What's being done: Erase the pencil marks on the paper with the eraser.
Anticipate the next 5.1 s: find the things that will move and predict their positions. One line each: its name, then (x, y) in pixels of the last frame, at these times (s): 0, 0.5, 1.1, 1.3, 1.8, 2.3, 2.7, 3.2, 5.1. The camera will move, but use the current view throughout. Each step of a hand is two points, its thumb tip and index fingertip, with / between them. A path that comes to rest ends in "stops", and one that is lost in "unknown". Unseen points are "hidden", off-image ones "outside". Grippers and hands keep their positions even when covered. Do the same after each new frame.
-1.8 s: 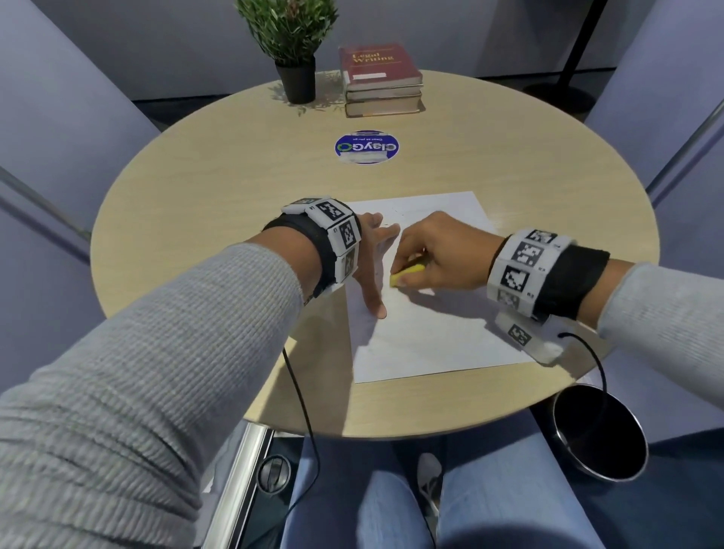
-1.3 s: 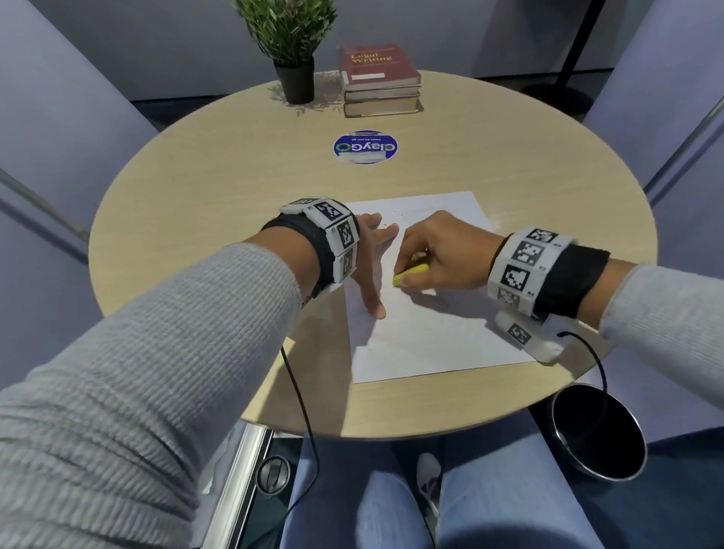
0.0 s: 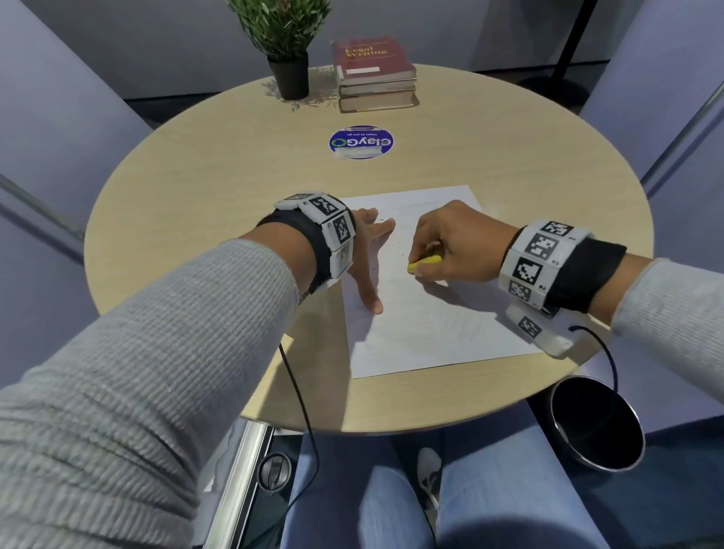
yellow eraser: (424, 264) (452, 218) (445, 234) (440, 248) (432, 236) (406, 245) (401, 259) (402, 250) (424, 217)
white sheet of paper: (428, 281) (427, 274) (470, 314) stops
left hand: (395, 313)/(390, 219) (397, 304)/(365, 230) (413, 353)/(398, 299) (392, 309)/(388, 251) (382, 289)/(403, 212) (378, 285)/(403, 214) (373, 293)/(395, 219) (371, 292)/(392, 223) (375, 282)/(406, 203)
right hand: (412, 269)/(413, 266) (435, 220)/(441, 220) (432, 245)/(433, 236) (430, 254)/(431, 247) (419, 244)/(423, 237) (399, 249)/(400, 250) (396, 267)/(396, 270) (397, 255)/(392, 257) (411, 220)/(415, 217)

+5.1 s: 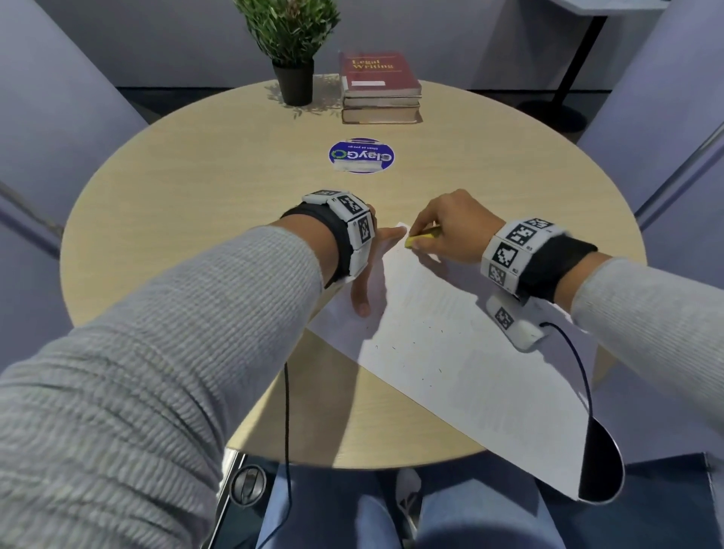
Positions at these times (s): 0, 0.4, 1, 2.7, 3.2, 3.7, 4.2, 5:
yellow eraser: (421, 239) (416, 247) (420, 251) (403, 296) (410, 269) (400, 272) (415, 284) (414, 303)
right hand: (407, 242)/(411, 238) (406, 251)/(409, 247) (410, 254)/(412, 251) (393, 302)/(392, 299) (400, 275)/(400, 273) (388, 280)/(386, 274) (401, 295)/(399, 289) (403, 313)/(400, 308)

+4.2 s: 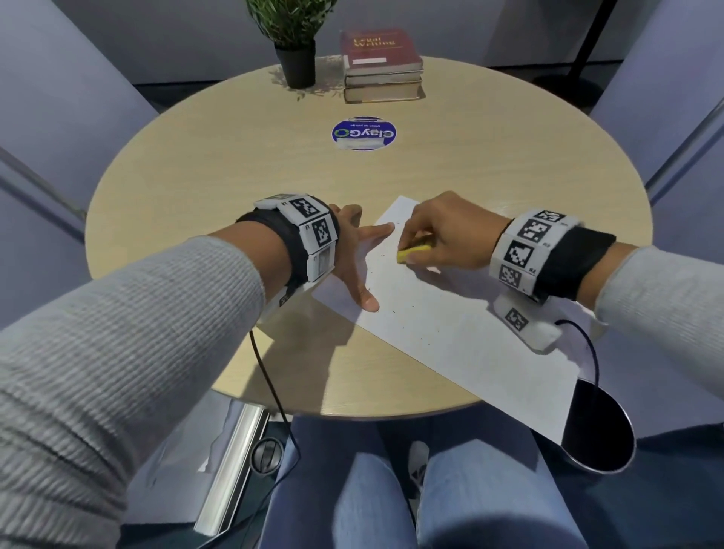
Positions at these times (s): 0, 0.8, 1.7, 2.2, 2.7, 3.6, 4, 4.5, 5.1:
yellow eraser: (414, 251) (413, 269) (430, 226) (422, 230) (418, 229) (433, 233) (441, 224) (429, 245) (436, 227)
left hand: (391, 324)/(394, 225) (377, 306)/(391, 222) (409, 282)/(409, 203) (409, 282)/(408, 204) (407, 282)/(409, 206) (418, 295)/(415, 211) (403, 293)/(414, 207) (399, 295)/(414, 209) (401, 309)/(396, 233)
right hand: (401, 261)/(398, 257) (402, 279)/(400, 275) (417, 231)/(419, 227) (411, 234)/(411, 231) (408, 231)/(406, 228) (422, 239)/(426, 233) (429, 230)/(434, 227) (415, 250)/(419, 247) (426, 230)/(432, 229)

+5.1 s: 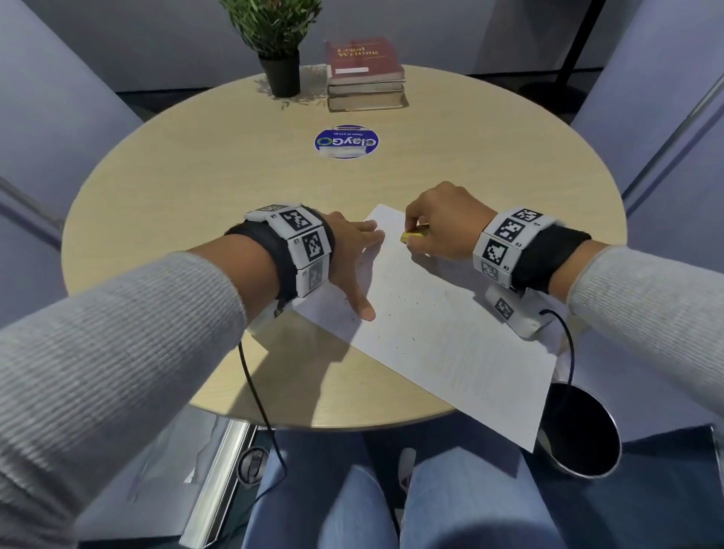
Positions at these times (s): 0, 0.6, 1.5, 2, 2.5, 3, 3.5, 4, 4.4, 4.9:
yellow eraser: (414, 235) (409, 243) (397, 273) (403, 264) (401, 263) (402, 289) (407, 291) (422, 278) (411, 287) (416, 250)
left hand: (377, 318)/(375, 241) (374, 317)/(373, 241) (375, 314)/(384, 230) (374, 312)/(382, 228) (374, 311)/(384, 228) (374, 313)/(381, 231) (373, 314)/(374, 240) (374, 315)/(379, 231) stops
right hand: (403, 238)/(410, 237) (396, 252)/(401, 249) (388, 282)/(389, 277) (390, 273)/(394, 268) (388, 271)/(391, 266) (389, 299)/(390, 292) (397, 299)/(394, 292) (410, 290)/(406, 285) (402, 298)/(398, 292) (404, 257)/(404, 252)

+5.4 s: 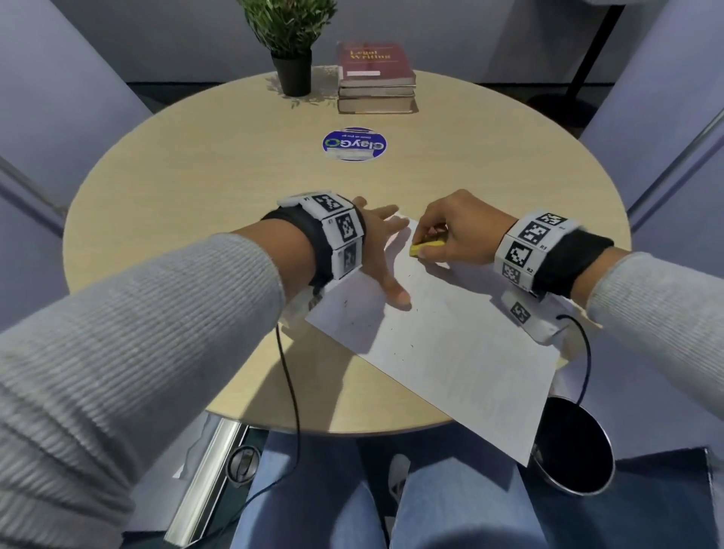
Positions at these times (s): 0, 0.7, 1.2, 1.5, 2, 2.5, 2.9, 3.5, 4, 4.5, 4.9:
white sheet of paper: (436, 328) (435, 325) (435, 325) (435, 325) (435, 325) (435, 325) (428, 312) stops

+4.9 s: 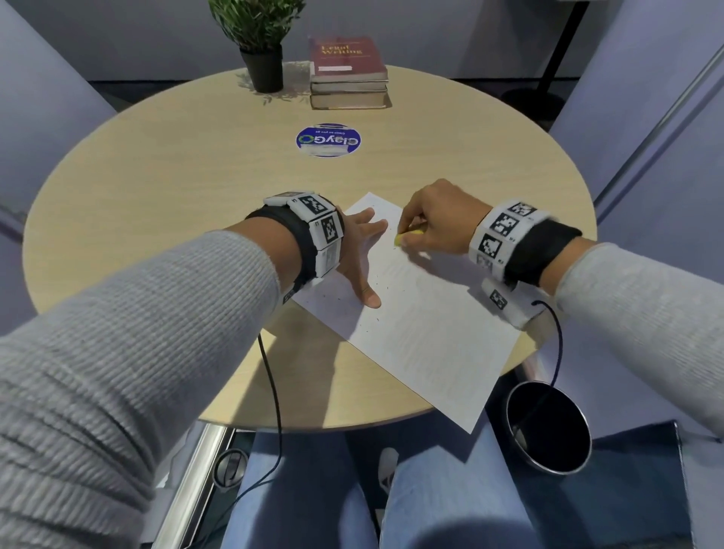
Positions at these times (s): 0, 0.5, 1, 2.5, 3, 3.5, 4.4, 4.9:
yellow eraser: (411, 235) (402, 249) (398, 247) (410, 250) (396, 247) (393, 266) (427, 231) (431, 233)
left hand: (382, 299)/(386, 219) (380, 301)/(386, 219) (377, 318)/(391, 234) (378, 311)/(382, 226) (377, 312)/(378, 239) (377, 313)/(391, 229) (389, 303)/(395, 229) (390, 302)/(403, 223)
right hand: (396, 241)/(399, 239) (387, 256)/(389, 253) (389, 254)/(389, 251) (397, 257)/(398, 253) (383, 256)/(385, 252) (381, 273)/(382, 268) (413, 236)/(418, 234) (417, 241)/(421, 237)

